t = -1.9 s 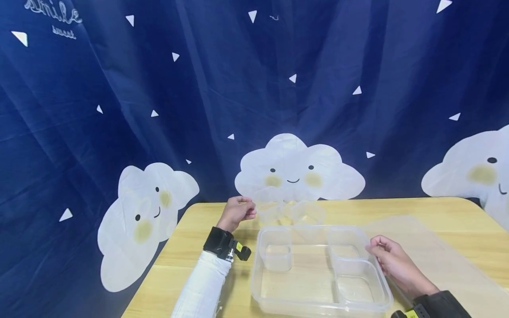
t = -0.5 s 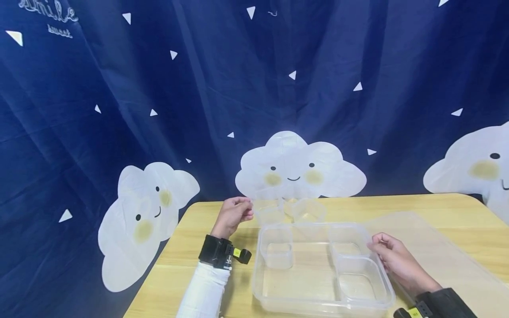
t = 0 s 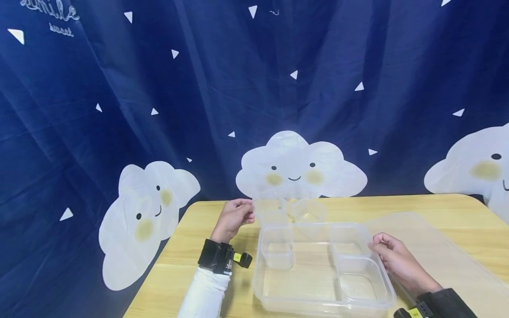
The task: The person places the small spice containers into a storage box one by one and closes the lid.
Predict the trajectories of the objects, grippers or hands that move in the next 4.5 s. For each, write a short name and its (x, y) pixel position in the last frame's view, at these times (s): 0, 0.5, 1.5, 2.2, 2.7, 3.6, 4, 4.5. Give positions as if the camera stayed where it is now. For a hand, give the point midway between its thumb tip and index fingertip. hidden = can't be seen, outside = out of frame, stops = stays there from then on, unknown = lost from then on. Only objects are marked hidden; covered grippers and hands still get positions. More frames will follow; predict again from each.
small clear plastic spice container: (270, 209) (271, 212) (271, 221) (271, 226) (272, 231) (275, 242) (276, 246) (278, 249)
left hand: (252, 206) (253, 209) (252, 219) (250, 223) (252, 228) (255, 234) (256, 237) (260, 237)

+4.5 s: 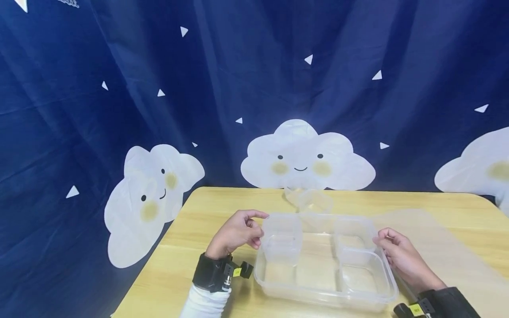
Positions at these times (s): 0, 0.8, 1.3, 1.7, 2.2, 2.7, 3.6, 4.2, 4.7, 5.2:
small clear plastic spice container: (282, 239) (281, 243) (281, 247) (281, 247) (280, 250) (279, 253) (278, 256) (278, 259) (277, 264) (277, 265)
left hand: (265, 227) (263, 231) (264, 234) (264, 235) (263, 237) (262, 239) (262, 241) (264, 247) (265, 248) (261, 252)

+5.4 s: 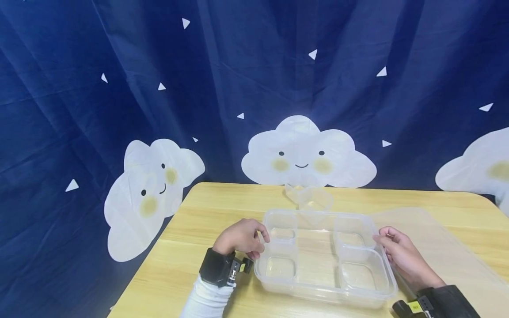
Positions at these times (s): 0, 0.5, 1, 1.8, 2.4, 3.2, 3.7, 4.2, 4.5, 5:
left hand: (262, 248) (264, 242) (265, 225) (269, 206) (266, 190) (280, 182) (282, 182) (284, 184) (285, 185) (287, 189)

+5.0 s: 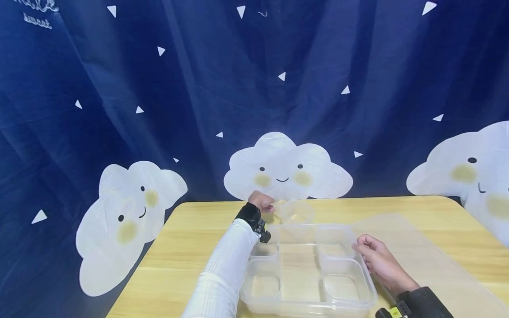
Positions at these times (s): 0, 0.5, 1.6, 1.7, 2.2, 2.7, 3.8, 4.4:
small clear plastic spice container: (284, 210) (286, 208) (280, 196) (279, 195) (278, 192) (283, 193) (293, 214) (296, 222)
left hand: (269, 202) (269, 203) (265, 194) (263, 194) (262, 192) (267, 193) (274, 212) (276, 222)

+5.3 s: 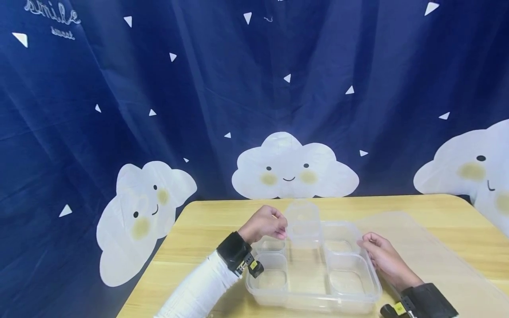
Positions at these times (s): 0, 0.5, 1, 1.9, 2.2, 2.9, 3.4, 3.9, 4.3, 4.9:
small clear plastic spice container: (303, 226) (305, 233) (304, 239) (305, 243) stops
left hand: (285, 226) (286, 232) (286, 237) (288, 240) (288, 240) (288, 239) (289, 235) (288, 225) (286, 215) (286, 210)

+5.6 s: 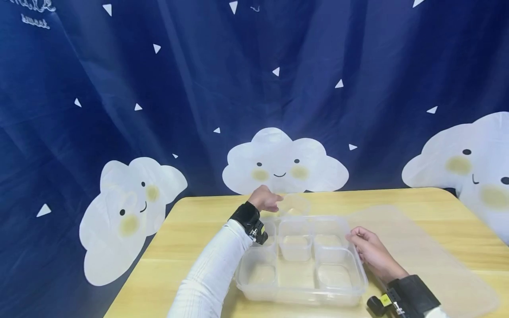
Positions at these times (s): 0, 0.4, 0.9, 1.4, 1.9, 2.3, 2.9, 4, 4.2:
small clear plastic spice container: (294, 208) (294, 208) (294, 208) (294, 210) (293, 209) (291, 209) (288, 202) stops
left hand: (277, 199) (274, 199) (275, 203) (275, 207) (273, 209) (272, 206) (271, 200) stops

